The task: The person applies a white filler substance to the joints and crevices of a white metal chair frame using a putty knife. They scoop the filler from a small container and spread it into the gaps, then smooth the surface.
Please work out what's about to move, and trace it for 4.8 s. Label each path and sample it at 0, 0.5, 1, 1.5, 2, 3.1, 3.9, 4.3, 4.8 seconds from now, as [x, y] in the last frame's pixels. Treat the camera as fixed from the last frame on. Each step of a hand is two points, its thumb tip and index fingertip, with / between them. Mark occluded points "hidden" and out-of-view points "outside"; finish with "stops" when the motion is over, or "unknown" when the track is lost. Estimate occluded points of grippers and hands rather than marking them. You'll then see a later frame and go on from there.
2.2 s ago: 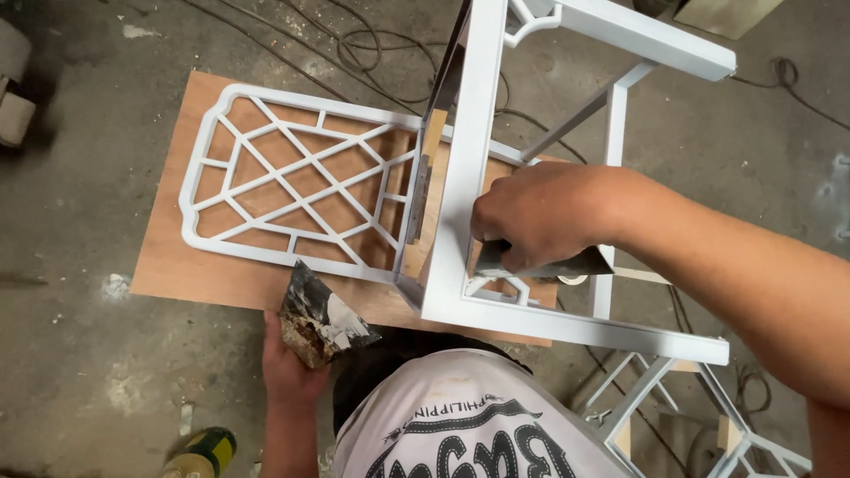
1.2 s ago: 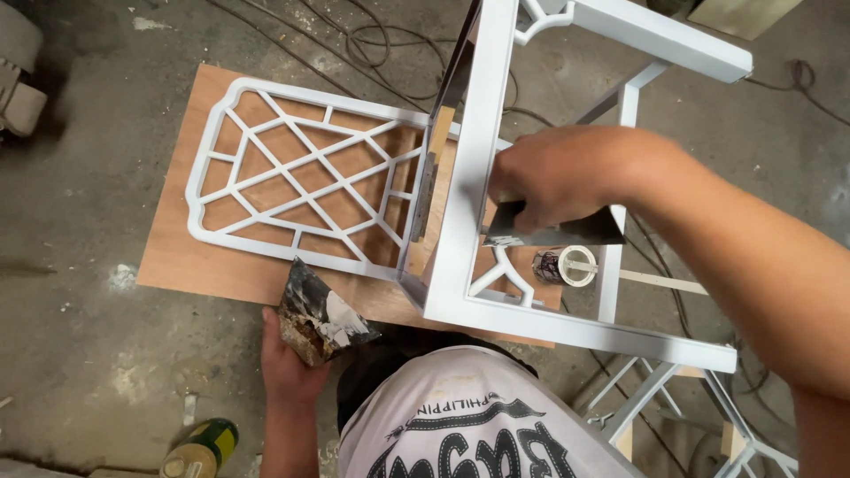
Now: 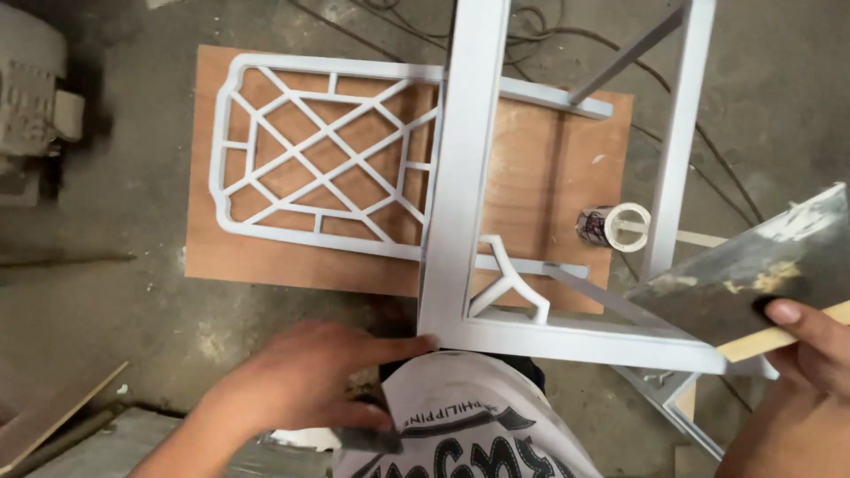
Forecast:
putty knife with filler-crusted handle: [339, 430] [277, 335] [332, 353] [353, 344] [351, 346] [337, 286] [312, 268] [312, 281] [317, 288]
wide scraper with pale wooden grip: [757, 279] [643, 437] [458, 389] [429, 372] [445, 361] [405, 432] [446, 395] [446, 357] [394, 362]
left hand: [383, 425]/[430, 337] [290, 276]/[272, 298] [396, 345]/[430, 244] [407, 334]/[434, 245] [406, 333]/[433, 247] [318, 256]/[338, 257] [294, 251]/[315, 257] [294, 260]/[302, 267] [300, 272]/[318, 262]
right hand: [773, 296]/[772, 261] [633, 467]/[653, 401] [461, 432]/[460, 357] [441, 414]/[434, 346] [454, 420]/[448, 343] [409, 470]/[404, 400] [454, 444]/[448, 354] [443, 395]/[454, 325] [402, 423]/[400, 345]

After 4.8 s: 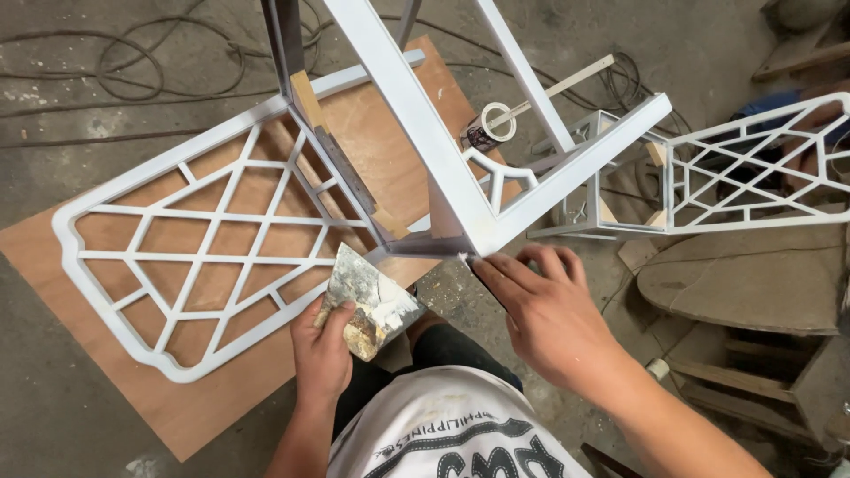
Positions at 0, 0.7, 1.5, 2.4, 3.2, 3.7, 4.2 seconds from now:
putty knife with filler-crusted handle: [368, 303] [352, 348] [596, 281] [694, 190] [724, 147] [694, 137] [706, 98]
wide scraper with pale wooden grip: [485, 280] [528, 314] [687, 306] [708, 217] [640, 188] [709, 87] [731, 51]
left hand: [347, 300]/[348, 287] [334, 355]/[336, 330] [582, 278]/[576, 280] [693, 192]/[686, 188] [727, 134]/[670, 97] [700, 138]/[675, 132] [699, 100]/[713, 131]
right hand: [524, 311]/[480, 264] [544, 332]/[518, 304] [690, 313]/[679, 298] [708, 225]/[699, 204] [645, 186]/[649, 185] [711, 93]/[702, 83] [750, 73]/[732, 79]

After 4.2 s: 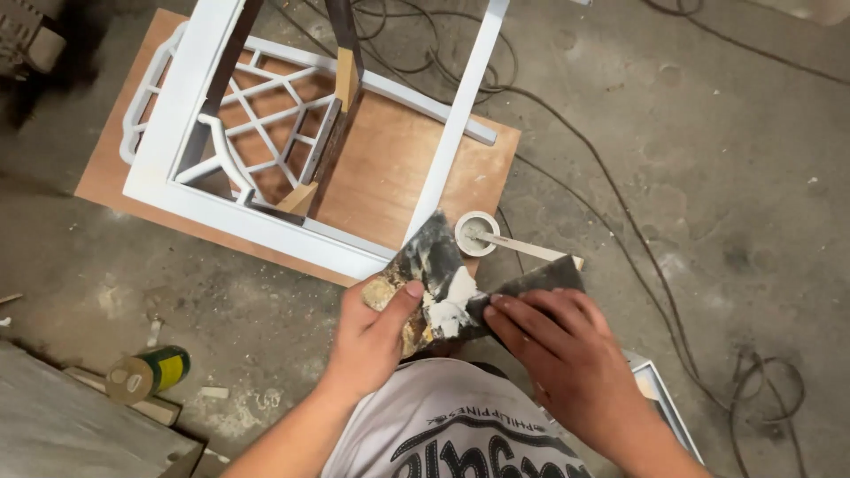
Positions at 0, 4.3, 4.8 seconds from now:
wide scraper with pale wooden grip: [534, 292] [491, 17] [461, 95]
right hand: [548, 348]/[489, 313] [505, 31]/[488, 11] [476, 106]/[458, 90]

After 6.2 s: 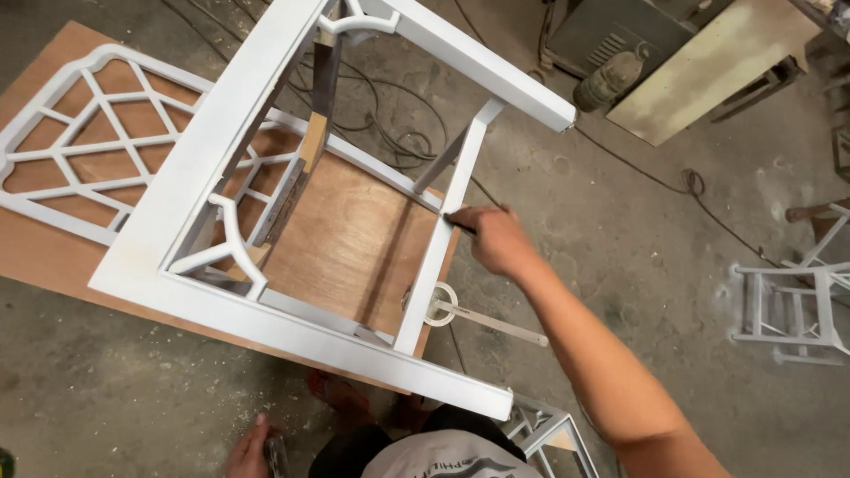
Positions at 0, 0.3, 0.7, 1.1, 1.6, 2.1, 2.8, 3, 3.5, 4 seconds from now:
putty knife with filler-crusted handle: [276, 455] [284, 462] [290, 466] outside [608, 392] [612, 338] [529, 472] [582, 463] [585, 405] [576, 390]
wide scraper with pale wooden grip: [461, 224] [440, 276] [472, 286] [613, 298] [696, 385] [629, 353] [557, 118] [487, 182] [414, 294] [400, 329]
left hand: [262, 410]/[286, 428] [267, 405]/[290, 419] [256, 413]/[295, 424] outside/[301, 451] [608, 419]/[603, 413] [622, 362]/[596, 328] outside outside/[548, 476] [530, 423]/[509, 445] [523, 421]/[486, 422]
right hand: [488, 237]/[448, 218] [470, 294]/[431, 267] [495, 299]/[462, 275] [621, 313]/[603, 278] [696, 398]/[699, 384] [631, 353]/[614, 352] [565, 124]/[595, 100] [503, 174]/[518, 162] [446, 310]/[437, 317] [426, 323]/[424, 344]

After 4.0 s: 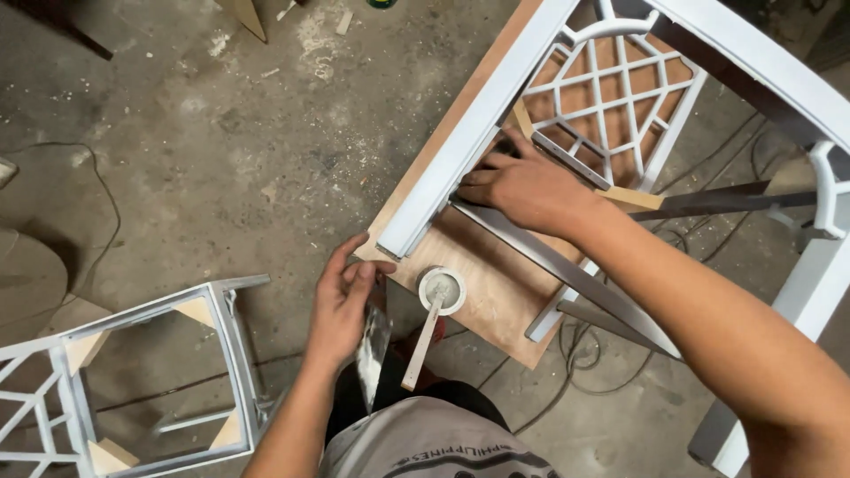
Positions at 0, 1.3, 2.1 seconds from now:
putty knife with filler-crusted handle: [371, 352] [379, 336] [381, 339]
left hand: [367, 262]/[367, 238] [379, 245]/[393, 253] [385, 252]/[397, 250]
right hand: [488, 194]/[461, 196] [498, 210]/[476, 209] [479, 206]/[461, 206]

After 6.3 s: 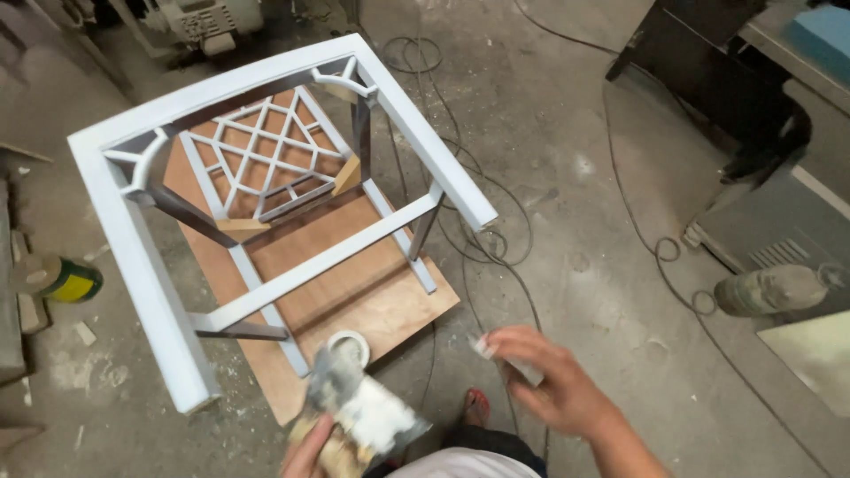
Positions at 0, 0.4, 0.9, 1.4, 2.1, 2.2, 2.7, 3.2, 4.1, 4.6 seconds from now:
putty knife with filler-crusted handle: [356, 412] [519, 336] [475, 266] [402, 244] [450, 194] [474, 176] [492, 209] [477, 197] [491, 256] [490, 284]
wide scraper with pale wooden grip: [505, 361] [576, 314] [560, 227] [497, 219] [542, 138] [519, 138] [493, 146] [494, 152] [505, 174] [506, 179]
left hand: [347, 455]/[328, 418] [518, 334]/[508, 312] [469, 264]/[474, 275] [395, 239]/[396, 246] [432, 156]/[437, 172] [449, 156]/[438, 135] [497, 180]/[473, 178] [491, 167]/[470, 163] [480, 217]/[470, 237] [472, 253]/[456, 255]
right hand: [511, 373]/[489, 355] [598, 328]/[568, 347] [585, 253]/[544, 254] [493, 209]/[493, 209] [544, 126]/[547, 122] [526, 133]/[526, 125] [499, 144]/[495, 133] [499, 152]/[499, 143] [522, 186]/[515, 185] [526, 195]/[522, 196]

